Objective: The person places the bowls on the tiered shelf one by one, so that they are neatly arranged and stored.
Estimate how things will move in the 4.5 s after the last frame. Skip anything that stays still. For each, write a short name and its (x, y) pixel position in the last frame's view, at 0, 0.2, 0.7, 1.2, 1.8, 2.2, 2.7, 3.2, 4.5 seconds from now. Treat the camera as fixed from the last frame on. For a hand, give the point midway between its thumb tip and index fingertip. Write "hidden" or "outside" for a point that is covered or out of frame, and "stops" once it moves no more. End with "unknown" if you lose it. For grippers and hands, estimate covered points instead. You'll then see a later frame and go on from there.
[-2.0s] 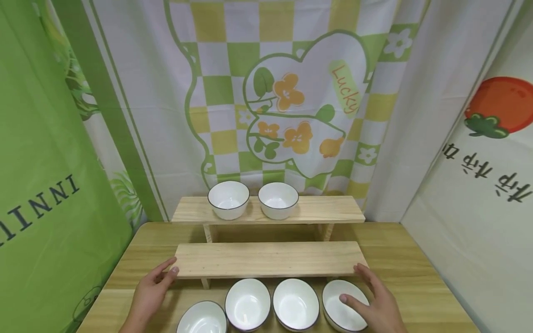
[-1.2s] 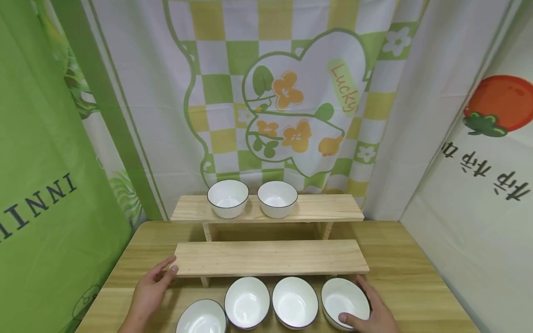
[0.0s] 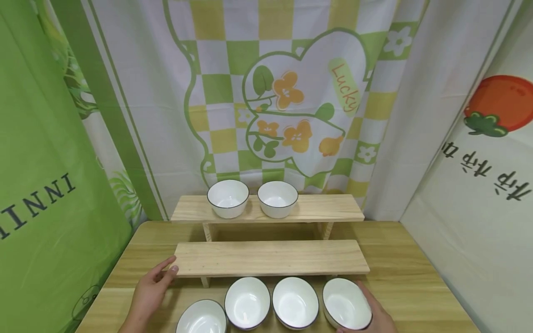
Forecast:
white bowl with dark rim: (347, 305) (349, 304) (351, 298) (351, 284) (348, 266) (345, 252) (339, 235) (336, 223) (323, 199)
right hand: (352, 302) (354, 303) (353, 295) (355, 281) (353, 262) (350, 248) (346, 231) (343, 219) (331, 196)

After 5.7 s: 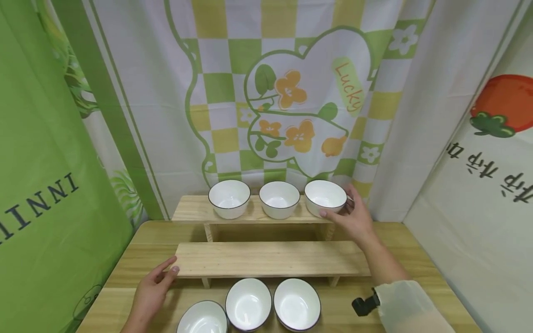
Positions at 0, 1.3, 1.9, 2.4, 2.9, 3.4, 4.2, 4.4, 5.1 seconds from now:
left hand: (181, 260) (182, 260) (181, 260) (182, 260) (181, 259) (176, 265) (203, 314) stops
right hand: (339, 197) (348, 229) (353, 243) (357, 249) stops

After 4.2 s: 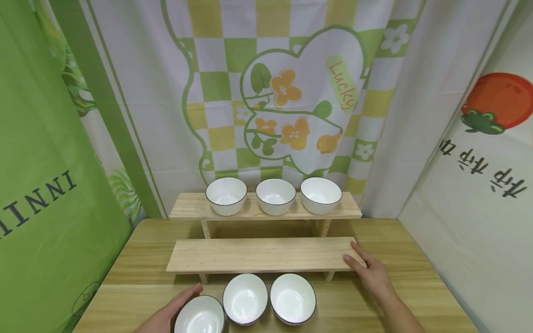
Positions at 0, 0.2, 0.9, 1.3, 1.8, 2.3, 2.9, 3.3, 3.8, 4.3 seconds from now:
white bowl with dark rim: (199, 318) (199, 318) (198, 317) (196, 306) (200, 292) (212, 274) (232, 263) (249, 261) (274, 259) (286, 255)
left hand: (201, 309) (203, 310) (203, 310) (201, 300) (206, 288) (218, 270) (237, 259) (253, 255) (277, 254) (289, 249)

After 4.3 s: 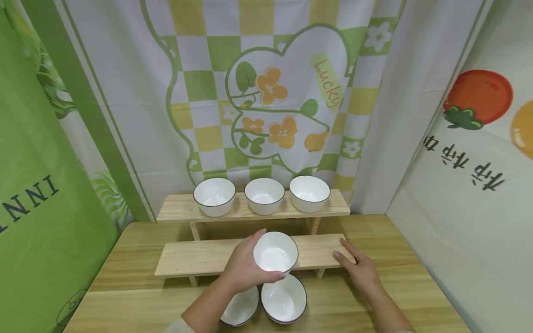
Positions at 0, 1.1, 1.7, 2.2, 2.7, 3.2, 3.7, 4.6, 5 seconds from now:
white bowl with dark rim: (276, 254) (299, 251) (307, 248) (309, 246) stops
left hand: (279, 248) (301, 245) (308, 241) (310, 240) (312, 237) (304, 238) (298, 242) (276, 251) (264, 260)

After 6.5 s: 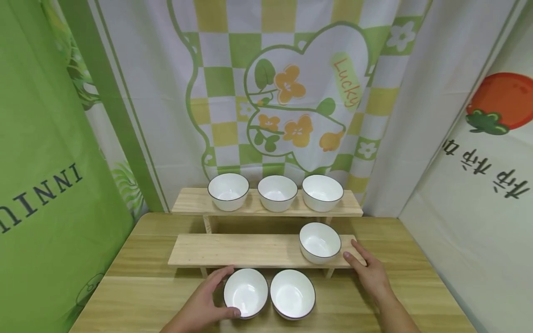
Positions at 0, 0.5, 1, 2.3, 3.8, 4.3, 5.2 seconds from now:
white bowl with dark rim: (246, 293) (246, 293) (247, 293) (250, 282) (267, 250) (272, 246) (276, 241)
left hand: (242, 286) (244, 292) (248, 292) (252, 281) (266, 249) (271, 244) (275, 240)

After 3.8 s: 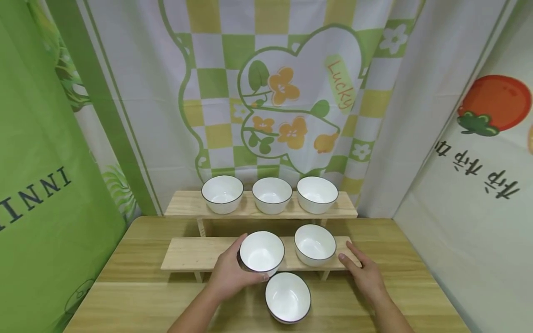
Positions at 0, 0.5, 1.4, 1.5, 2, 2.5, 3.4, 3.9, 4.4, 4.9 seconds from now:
white bowl with dark rim: (261, 253) (267, 249) (271, 244) stops
left hand: (261, 251) (266, 246) (270, 242) (270, 242) (265, 245) (260, 249) (263, 270) (272, 283) (278, 290) (284, 293)

